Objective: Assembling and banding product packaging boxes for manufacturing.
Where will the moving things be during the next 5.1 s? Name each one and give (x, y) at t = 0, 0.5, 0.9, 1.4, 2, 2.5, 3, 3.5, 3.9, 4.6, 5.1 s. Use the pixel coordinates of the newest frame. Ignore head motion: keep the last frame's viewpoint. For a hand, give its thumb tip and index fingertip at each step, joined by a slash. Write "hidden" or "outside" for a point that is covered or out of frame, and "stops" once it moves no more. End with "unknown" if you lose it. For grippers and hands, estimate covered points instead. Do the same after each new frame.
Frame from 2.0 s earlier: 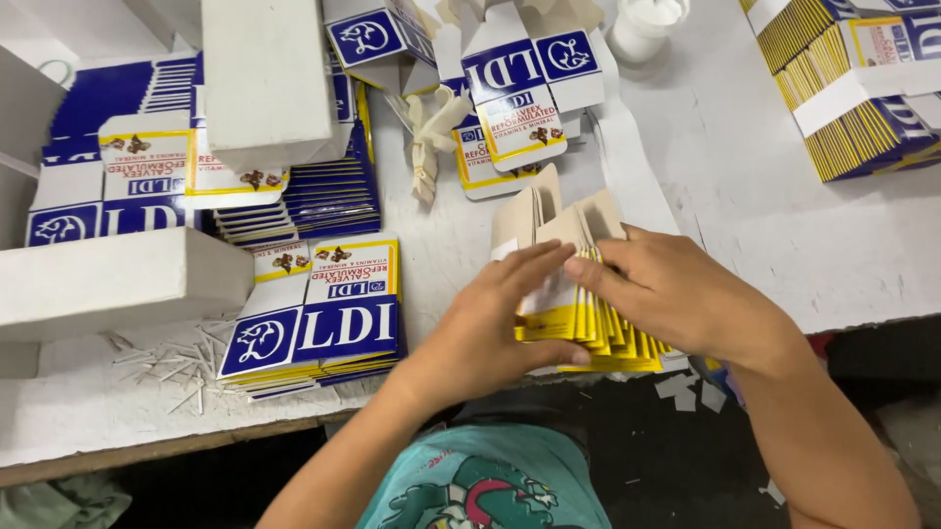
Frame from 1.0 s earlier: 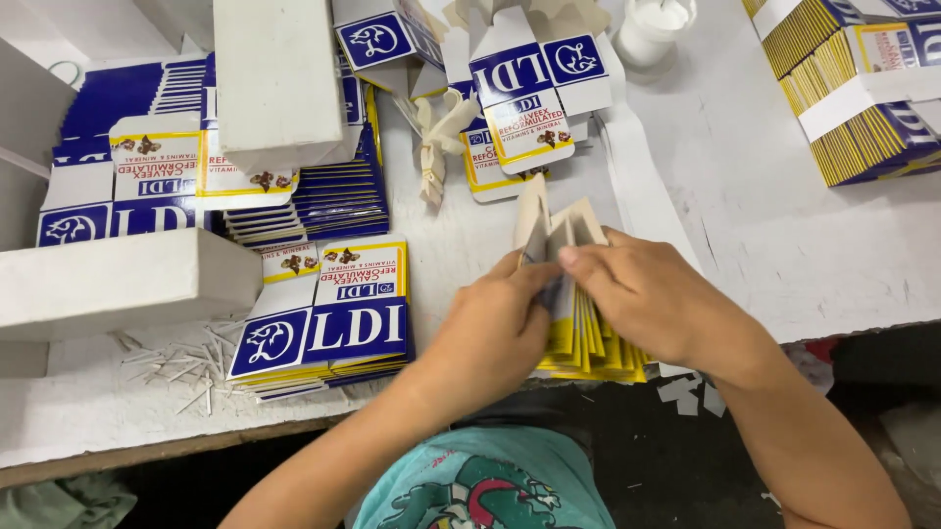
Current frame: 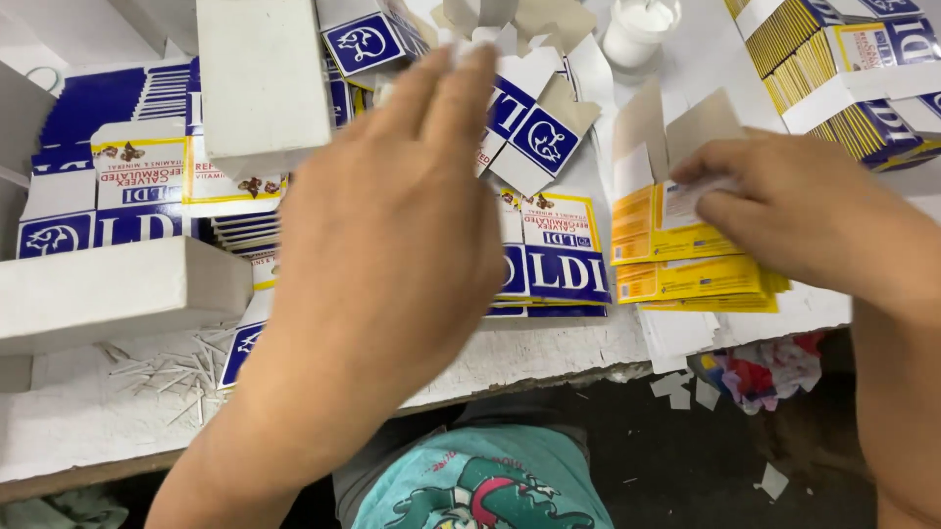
bunch of flat blue and yellow LDI cartons: (691, 228) (596, 266) (607, 266) (612, 268) (553, 248) (539, 374) (555, 358) (330, 331) (321, 306) (300, 292) (300, 292)
bunch of flat blue and yellow LDI cartons: (547, 257) (547, 257) (547, 257) (547, 257) (547, 257) (547, 257) (547, 257) (547, 257) (547, 257) (547, 257) (448, 246)
bunch of flat blue and yellow LDI cartons: (103, 198) (103, 198) (103, 198) (103, 198) (103, 198) (103, 198) (103, 198) (103, 198) (103, 198) (160, 208) (152, 196)
left hand: (473, 187)/(487, 81) (608, 231)/(593, 226) (594, 231)/(594, 188) (603, 248)/(606, 204) (569, 305)/(524, 253) (531, 408)/(448, 307) (493, 425)/(458, 337) (301, 426)/(284, 335) (268, 410)/(275, 342) (156, 171)/(106, 171) (138, 144)/(124, 139)
right hand: (698, 201)/(688, 175) (603, 207)/(627, 115) (621, 209)/(644, 145) (633, 203)/(642, 153) (647, 247)/(618, 204) (594, 378)/(596, 342) (546, 444)/(528, 419) (347, 391)/(339, 419) (399, 412)/(389, 429) (631, 277)/(651, 254) (568, 273)/(597, 240)

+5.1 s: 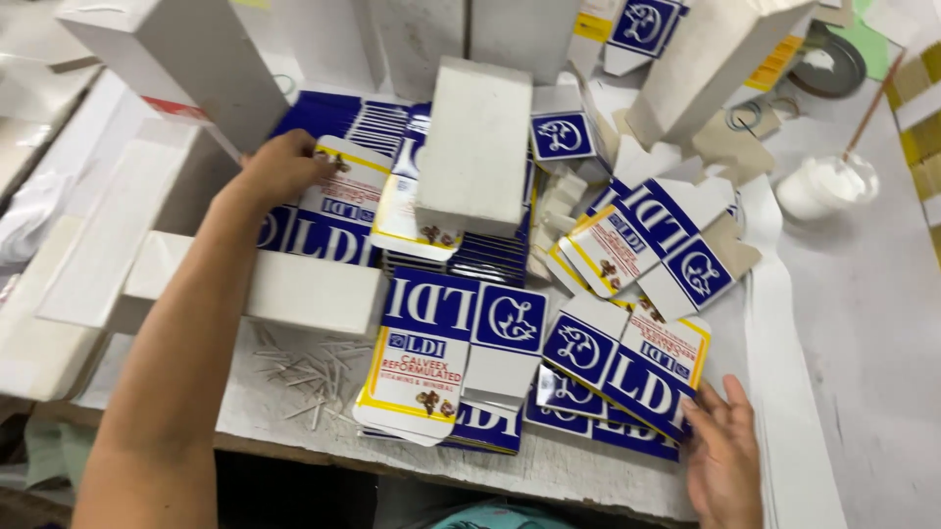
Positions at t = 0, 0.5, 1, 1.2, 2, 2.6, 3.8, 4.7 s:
bunch of flat blue and yellow LDI cartons: (620, 367) (623, 375) (786, 485) stops
bunch of flat blue and yellow LDI cartons: (316, 206) (268, 124) (765, 384) (862, 413) (766, 440) (777, 439) (926, 380) (691, 375)
single LDI carton with open flaps: (654, 247) (654, 247) (654, 247) (654, 247) (654, 247) (654, 247) (708, 274) (762, 237)
left hand: (332, 165)/(318, 156) (221, 72)/(199, 53) (717, 332)/(723, 315) (842, 449)/(860, 399) (812, 476)/(777, 367) (816, 488)/(774, 413) (671, 336)/(701, 264) (643, 386)/(618, 361)
right hand: (691, 406)/(724, 379) (666, 395)/(726, 356) (799, 460)/(851, 397) (853, 458)/(885, 424) (806, 434)/(779, 365) (829, 446)/(779, 383) outside (733, 418)/(778, 393)

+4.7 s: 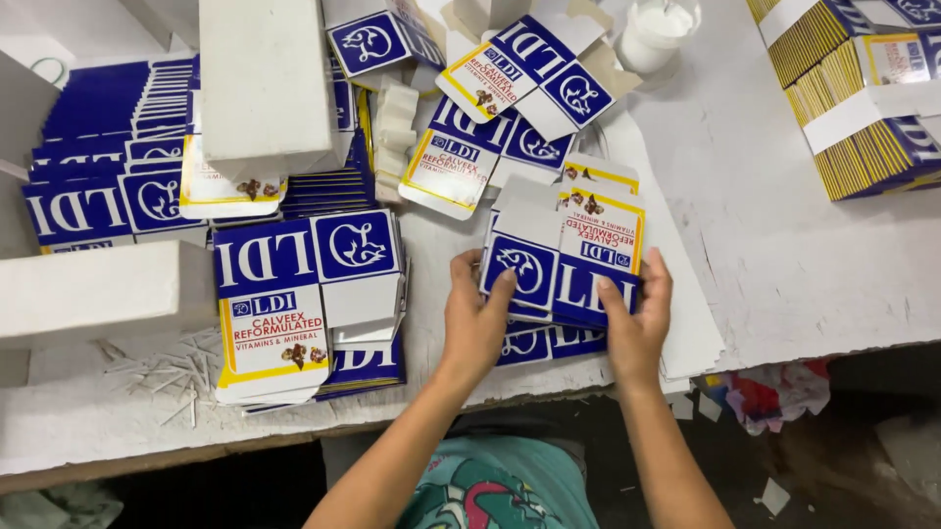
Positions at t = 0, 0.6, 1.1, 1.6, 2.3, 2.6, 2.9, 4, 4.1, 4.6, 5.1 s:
bunch of flat blue and yellow LDI cartons: (562, 257) (579, 293) (530, 334) (582, 323) (583, 331) (580, 325) (555, 326) (292, 342) (289, 336) (279, 286) (279, 286)
bunch of flat blue and yellow LDI cartons: (106, 206) (106, 206) (106, 206) (106, 206) (106, 206) (106, 206) (106, 206) (106, 206) (106, 206) (106, 206) (126, 197)
left hand: (509, 280)/(490, 264) (524, 334)/(441, 260) (530, 352)/(502, 308) (575, 352)/(545, 298) (569, 346)/(574, 268) (614, 362)/(574, 301) (603, 381)/(548, 251) (257, 391)/(181, 338) (308, 409)/(265, 344) (145, 265)/(76, 187) (157, 243)/(149, 107)
right hand: (604, 285)/(642, 250) (600, 320)/(614, 295) (624, 299)/(612, 283) (586, 305)/(576, 242) (593, 301)/(585, 239) (592, 303)/(583, 242) (608, 300)/(574, 253) (369, 299)/(373, 253) (364, 298)/(374, 243) (482, 224)/(478, 205) (477, 221)/(474, 205)

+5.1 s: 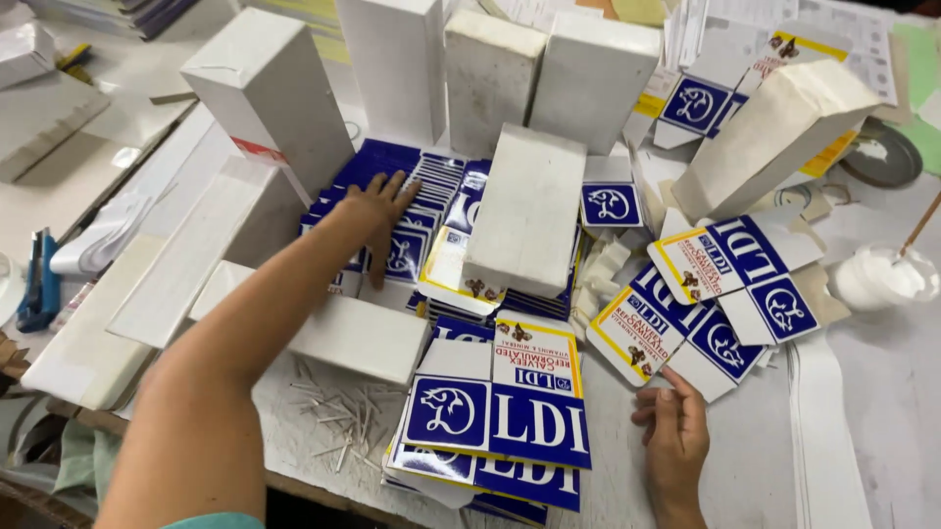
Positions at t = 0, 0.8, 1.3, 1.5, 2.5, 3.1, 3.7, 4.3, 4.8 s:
bunch of flat blue and yellow LDI cartons: (368, 242) (350, 216) (391, 99) (517, 204) outside outside outside stops
left hand: (374, 288)/(417, 183) (365, 223)/(367, 189) (367, 99)/(350, 62) (512, 251)/(457, 175) outside/(712, 511) outside outside outside outside
right hand: (666, 391)/(663, 370) (677, 396)/(669, 378) (679, 397)/(671, 380) (721, 410)/(712, 385) outside/(890, 526) outside/(830, 486) outside/(837, 481) outside/(836, 488) outside/(853, 496)

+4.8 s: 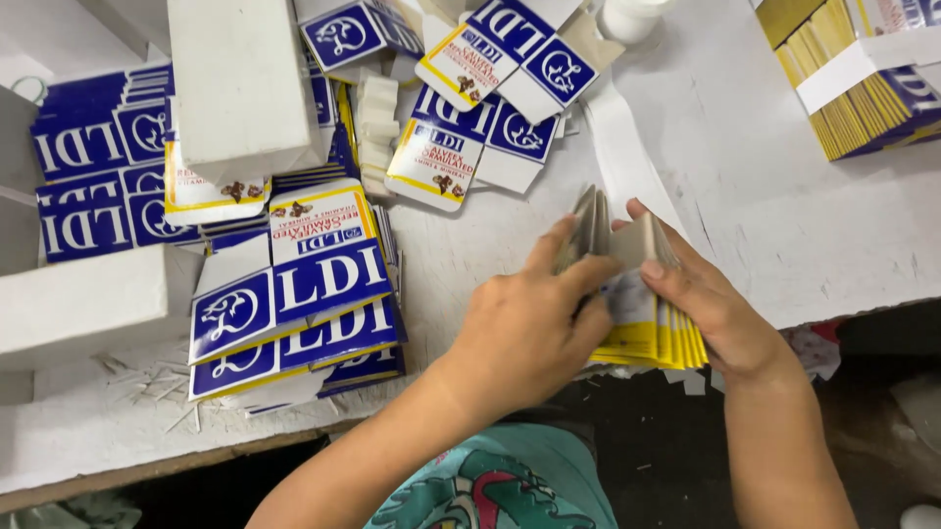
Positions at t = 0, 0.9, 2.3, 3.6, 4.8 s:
bunch of flat blue and yellow LDI cartons: (617, 291) (596, 269) (291, 314) (289, 274) (289, 274)
bunch of flat blue and yellow LDI cartons: (103, 217) (103, 217) (103, 217) (93, 185) (95, 345)
thin bunch of flat yellow-backed cartons: hidden (668, 304) (637, 309) (638, 294) (616, 287)
left hand: (603, 314)/(597, 251) (605, 319)/(604, 237) (303, 272)/(321, 204) (150, 192)/(128, 118) (281, 359)/(111, 321)
right hand: (652, 265)/(630, 214) (674, 270)/(644, 211) (660, 291)/(636, 219) (660, 284)/(647, 229) (653, 284)/(624, 221)

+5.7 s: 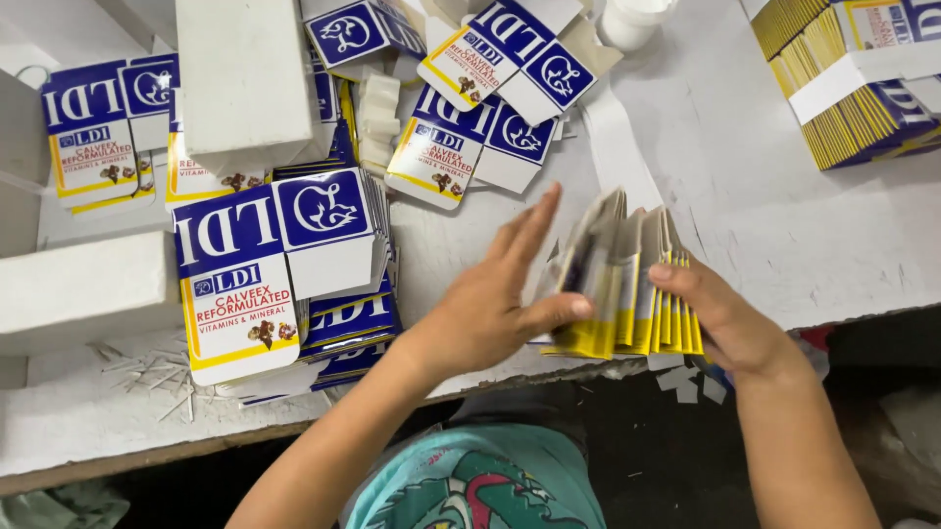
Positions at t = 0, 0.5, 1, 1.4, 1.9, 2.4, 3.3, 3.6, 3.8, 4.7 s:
bunch of flat blue and yellow LDI cartons: (595, 287) (587, 285) (598, 287) (587, 287) (608, 285) (602, 268) (552, 293) (240, 220) (303, 278) (254, 260)
thin bunch of flat yellow-backed cartons: (673, 294) (673, 300) (662, 300) (682, 309) (671, 305) (661, 307) (638, 301) (640, 299) (638, 299) (48, 143)
left hand: (594, 314)/(556, 196) (576, 314)/(560, 240) (597, 318)/(581, 264) (601, 316)/(574, 241) (621, 317)/(593, 267) (617, 306)/(619, 250) (525, 284)/(562, 226) (112, 306)/(100, 183) (203, 325)/(213, 264) (36, 144)/(30, 117)
right hand: (651, 273)/(616, 231) (646, 269)/(619, 227) (645, 272)/(611, 244) (664, 275)/(619, 267) (662, 276)/(621, 269) (673, 274)/(630, 264) (658, 287)/(626, 253) (683, 293)/(662, 256) (683, 293)/(656, 254) (450, 234)/(440, 137)

